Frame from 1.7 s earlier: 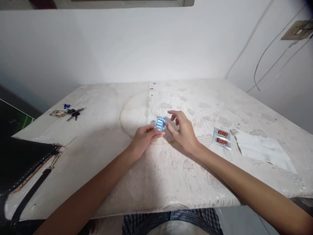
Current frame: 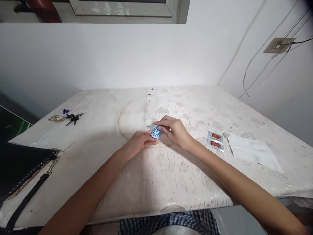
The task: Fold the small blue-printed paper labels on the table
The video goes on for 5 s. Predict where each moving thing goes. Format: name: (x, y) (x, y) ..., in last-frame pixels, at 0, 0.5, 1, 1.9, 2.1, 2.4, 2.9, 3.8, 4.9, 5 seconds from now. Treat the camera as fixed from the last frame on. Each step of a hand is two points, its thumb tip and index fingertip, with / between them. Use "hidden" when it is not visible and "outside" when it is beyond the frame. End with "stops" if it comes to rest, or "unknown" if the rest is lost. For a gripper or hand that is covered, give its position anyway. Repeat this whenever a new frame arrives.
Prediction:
stack of blue-printed paper labels: (156, 133) (158, 136) (134, 115) (141, 119) (144, 120) (145, 121) (152, 128) (157, 137) stops
small blue-printed paper label: hidden hidden (148, 139) (159, 129) (162, 128) (164, 125) (165, 124) hidden hidden hidden
left hand: (158, 138)/(158, 139) (160, 138)/(160, 141) (135, 120)/(136, 122) (143, 124)/(142, 127) (144, 125)/(145, 127) (145, 126)/(145, 128) (153, 131)/(154, 133) (161, 139)/(161, 141) stops
right hand: (161, 127)/(153, 125) (158, 133)/(152, 132) (155, 139)/(145, 136) (161, 127)/(157, 124) (164, 124)/(160, 122) (162, 127)/(159, 123) (159, 127)/(163, 128) (162, 138)/(154, 135) (165, 131)/(157, 135) (165, 131)/(156, 135)

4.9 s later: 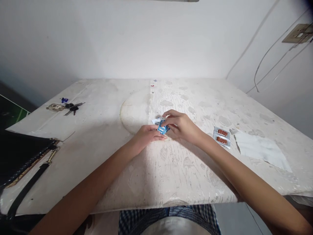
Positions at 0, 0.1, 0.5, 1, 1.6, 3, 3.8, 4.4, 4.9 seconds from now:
stack of blue-printed paper labels: (163, 129) (162, 129) (151, 114) stops
left hand: (165, 132)/(166, 133) (164, 131)/(166, 132) (151, 119)/(153, 122) (147, 117)/(149, 120) stops
right hand: (170, 124)/(161, 128) (170, 124)/(160, 128) (170, 122)/(162, 118) (163, 129)/(160, 125) (164, 127)/(165, 129) (162, 127)/(162, 123) (163, 126)/(164, 124) (162, 126)/(160, 119) (164, 125)/(166, 125)

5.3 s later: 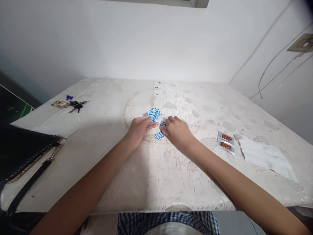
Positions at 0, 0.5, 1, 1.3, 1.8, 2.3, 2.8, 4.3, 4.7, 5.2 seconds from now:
stack of blue-printed paper labels: (154, 114) (154, 114) (158, 121) (162, 127) (161, 131) (161, 130) (163, 130) (162, 128) stops
small blue-printed paper label: (164, 124) (165, 124) (171, 119) (167, 124) hidden hidden hidden hidden hidden hidden
left hand: (154, 118)/(153, 122) (153, 118)/(152, 122) (157, 125)/(159, 128) (157, 130)/(160, 132) (158, 133)/(162, 135) (159, 132)/(161, 133) (162, 132)/(163, 131) (161, 130)/(163, 127) stops
right hand: (162, 127)/(167, 127) (170, 128)/(171, 129) (175, 119)/(170, 116) (171, 124)/(167, 124) (168, 131)/(162, 128) (170, 134)/(161, 130) (170, 133)/(163, 125) (171, 131)/(165, 129) (170, 129)/(166, 127) (169, 129)/(162, 126)

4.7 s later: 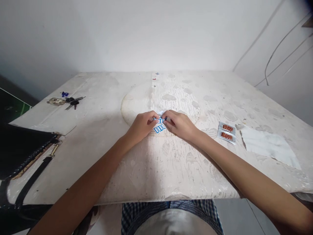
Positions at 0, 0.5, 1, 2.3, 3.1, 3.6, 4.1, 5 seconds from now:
stack of blue-printed paper labels: (160, 120) (160, 120) (149, 107) (155, 119) stops
left hand: (157, 121)/(159, 121) (157, 121)/(160, 120) (148, 110)/(149, 109) (153, 121)/(157, 119) (153, 121)/(157, 118) (153, 121)/(157, 119) (150, 120)/(159, 118) (154, 122)/(158, 119)
right hand: (168, 121)/(163, 120) (166, 121)/(159, 119) (163, 119)/(157, 112) (168, 119)/(157, 119) (162, 124)/(160, 112) (168, 119)/(162, 119) (161, 125)/(156, 126) (162, 136)/(159, 132)

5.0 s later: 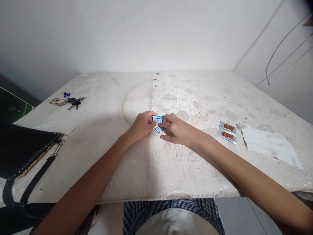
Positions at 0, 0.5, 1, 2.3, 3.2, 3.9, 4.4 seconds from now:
stack of blue-printed paper labels: (157, 119) (156, 120) (156, 120) (161, 119) (161, 121) (161, 121) (165, 131)
small blue-printed paper label: (159, 129) (160, 127) (163, 122) hidden hidden hidden hidden
left hand: (155, 122)/(159, 119) (156, 121)/(159, 119) (154, 122)/(157, 118) (155, 121)/(161, 118) (158, 123)/(164, 119) (160, 122)/(162, 124) (168, 131)/(170, 133)
right hand: (163, 136)/(160, 132) (164, 129)/(159, 130) (166, 123)/(157, 120) (167, 122)/(159, 117) (166, 125)/(158, 116) (167, 123)/(158, 112) (165, 136)/(153, 123)

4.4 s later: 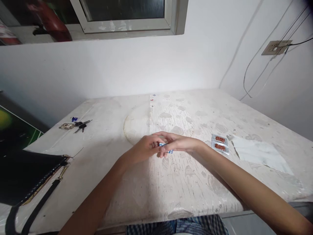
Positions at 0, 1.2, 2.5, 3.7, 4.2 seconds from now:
stack of blue-printed paper labels: (164, 147) (157, 130) (160, 127) (158, 128) (157, 129)
right hand: (162, 152)/(152, 140) (161, 104)/(161, 94) (163, 134)/(161, 119) (162, 125)/(160, 121) (161, 128)/(157, 125)

